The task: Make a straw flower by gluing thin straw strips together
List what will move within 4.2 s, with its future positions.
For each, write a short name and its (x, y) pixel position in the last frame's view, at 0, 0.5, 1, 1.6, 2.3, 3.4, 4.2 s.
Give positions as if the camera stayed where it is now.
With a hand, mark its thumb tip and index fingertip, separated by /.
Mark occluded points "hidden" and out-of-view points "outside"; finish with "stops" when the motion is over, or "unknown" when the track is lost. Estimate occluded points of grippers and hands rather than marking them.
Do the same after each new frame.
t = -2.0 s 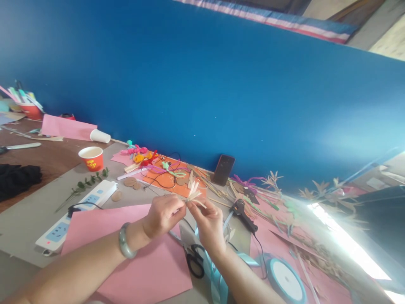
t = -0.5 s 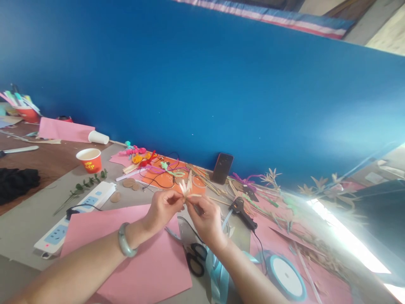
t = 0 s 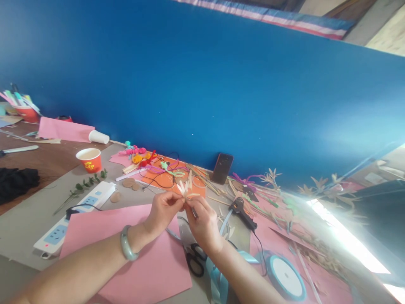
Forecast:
light blue ribbon: (216, 274) (217, 274) (217, 263) (216, 264) (215, 261) (216, 264) (217, 263)

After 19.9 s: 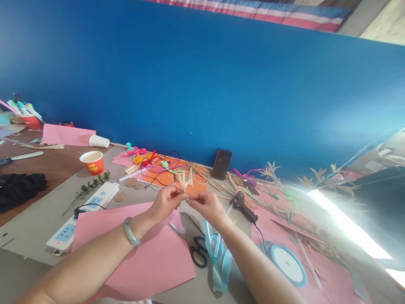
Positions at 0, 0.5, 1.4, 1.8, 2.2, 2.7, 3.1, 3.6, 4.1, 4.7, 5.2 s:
light blue ribbon: (218, 252) (218, 251) (217, 248) (216, 246) (213, 251) (215, 251) (216, 250) (217, 254) (206, 250) (205, 248) (202, 248)
black hot glue gun: (243, 205) (243, 205) (243, 205) (243, 205) (243, 205) (243, 205) (243, 205) (240, 205) (262, 194) (209, 212) (209, 212)
right hand: (187, 199)/(187, 202) (188, 198)/(191, 203) (190, 198)/(193, 202) (203, 191)/(197, 192) (204, 197)/(203, 208) (220, 208)/(220, 218) (230, 205)/(229, 207) (246, 215)/(244, 207) (254, 198)/(259, 203) (210, 218)/(209, 230) (208, 220)/(213, 235)

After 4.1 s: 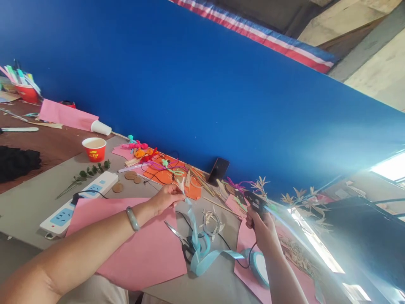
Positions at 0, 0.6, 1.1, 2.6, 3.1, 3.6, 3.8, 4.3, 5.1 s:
black hot glue gun: (256, 204) (212, 213) (210, 214) (211, 219) (212, 221) (213, 221) (213, 221) (214, 220) (228, 206)
right hand: (247, 207)/(250, 212) (209, 220)/(205, 230) (206, 221)/(207, 236) (207, 227)/(208, 238) (209, 228)/(209, 236) (209, 229)/(210, 239) (209, 228)/(209, 237) (209, 227)/(209, 238) (225, 208)/(229, 214)

